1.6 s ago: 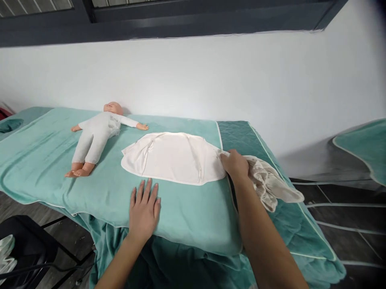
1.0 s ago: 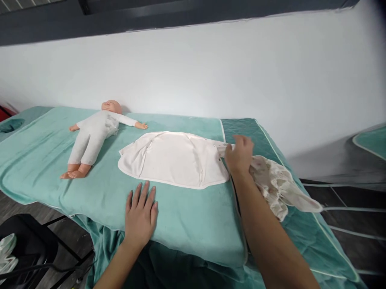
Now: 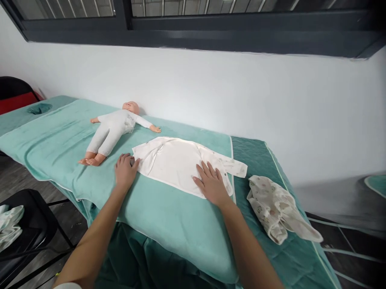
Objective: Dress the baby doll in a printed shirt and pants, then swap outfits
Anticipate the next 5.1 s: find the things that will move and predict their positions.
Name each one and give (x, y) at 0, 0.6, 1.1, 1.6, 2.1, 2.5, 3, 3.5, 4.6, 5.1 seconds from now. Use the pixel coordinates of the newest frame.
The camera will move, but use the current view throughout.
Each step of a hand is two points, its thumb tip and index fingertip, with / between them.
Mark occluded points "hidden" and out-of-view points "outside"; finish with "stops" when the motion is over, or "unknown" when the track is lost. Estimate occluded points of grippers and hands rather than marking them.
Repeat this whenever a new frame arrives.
white printed baby shirt: (178, 165) (184, 164) (189, 166) (189, 167) (189, 166) (189, 167) (189, 166) (185, 166) stops
left hand: (138, 160)/(134, 158) (161, 167)/(160, 168) (139, 154)/(143, 148) (133, 143)/(139, 137) (164, 178)/(164, 169) (172, 176)/(166, 163) (172, 180)/(178, 171) (149, 165)/(148, 164) (146, 176)/(145, 168) (143, 177)/(147, 169)
right hand: (195, 178)/(197, 165) (174, 167)/(174, 154) (159, 156)/(164, 146) (165, 154)/(164, 150) (181, 150)/(180, 148) (180, 151)/(181, 148) (182, 150)/(182, 146) (174, 145)/(175, 139) (153, 176)/(153, 165) (151, 191)/(144, 177)

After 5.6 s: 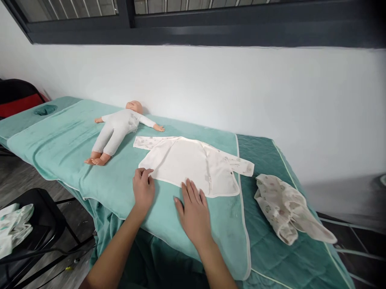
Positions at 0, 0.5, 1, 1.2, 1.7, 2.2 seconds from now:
left hand: (148, 177)/(153, 170) (177, 220)/(183, 211) outside/(217, 286) (188, 266)/(185, 240) (170, 261)/(176, 243) (174, 276)/(181, 262)
right hand: (176, 199)/(180, 182) (185, 214)/(195, 195) (188, 192)/(198, 178) (188, 193)/(198, 178) (192, 192)/(202, 179) (192, 193)/(200, 179)

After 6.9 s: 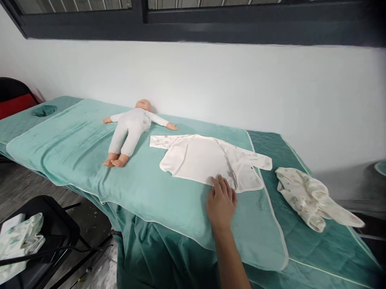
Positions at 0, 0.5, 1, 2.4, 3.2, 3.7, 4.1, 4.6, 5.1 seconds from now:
baby doll with white body: (133, 123) (133, 123) (133, 123) (174, 123) (222, 145) (218, 149) (219, 149) (225, 148) (232, 148)
right hand: (214, 188)/(211, 178) (211, 187)/(211, 177) (192, 179)/(192, 165) (179, 97)/(186, 101) (220, 125)/(222, 120) (182, 141)/(182, 137) (179, 137)/(181, 133) (181, 138)/(181, 134) (184, 140)/(190, 141)

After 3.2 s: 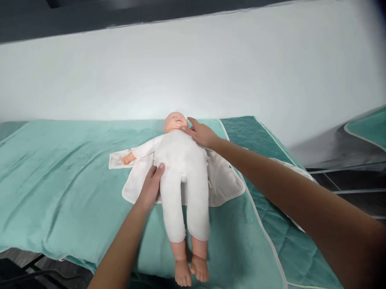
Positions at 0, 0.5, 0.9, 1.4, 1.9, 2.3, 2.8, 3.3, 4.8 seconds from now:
baby doll with white body: (182, 161) (181, 164) (181, 165) (183, 167) (188, 171) (187, 168) (180, 189) (192, 199) (192, 199)
left hand: (163, 164)/(167, 162) (156, 168)/(159, 163) (153, 168)/(154, 162) (139, 156)/(139, 159) (131, 156)/(128, 158) (142, 157)/(145, 160) (140, 158)/(140, 160) (139, 157)/(139, 158) (179, 167)/(184, 168)
right hand: (182, 128)/(186, 120) (144, 157)/(145, 150) (141, 153)/(144, 146) (141, 155)/(143, 148) (144, 157)/(155, 153) (147, 151)/(152, 148) (178, 139)/(178, 132) (208, 149)/(207, 149) (190, 157)/(191, 146)

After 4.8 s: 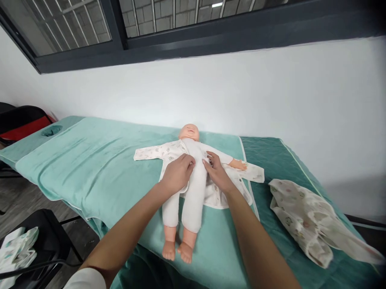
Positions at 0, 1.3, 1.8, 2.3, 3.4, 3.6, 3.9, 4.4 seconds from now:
baby doll with white body: (188, 167) (189, 166) (183, 164) (180, 164) (184, 166) stops
white printed baby shirt: (194, 170) (195, 171) (196, 169) (197, 165) (189, 162) (187, 162) stops
left hand: (191, 164)/(194, 166) (233, 162)/(234, 160) (217, 155)/(223, 154) (216, 156)/(218, 156) (196, 139)/(201, 138) unknown
right hand: (203, 160)/(205, 152) (250, 170)/(246, 168) unknown

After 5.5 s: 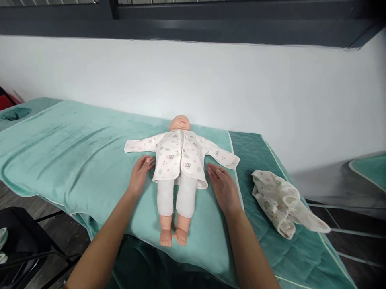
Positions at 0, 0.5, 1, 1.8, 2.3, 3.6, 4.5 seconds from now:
baby doll with white body: (179, 158) (181, 152) (181, 148) stops
white printed baby shirt: (181, 156) (184, 151) (184, 148) (184, 148) (184, 147) (183, 143) (183, 143)
right hand: (216, 172)/(214, 168) (200, 145)/(196, 144) (214, 142)/(213, 138) (239, 153)/(247, 148) (215, 154)/(220, 149) (201, 172)/(203, 167) (206, 158)/(201, 169)

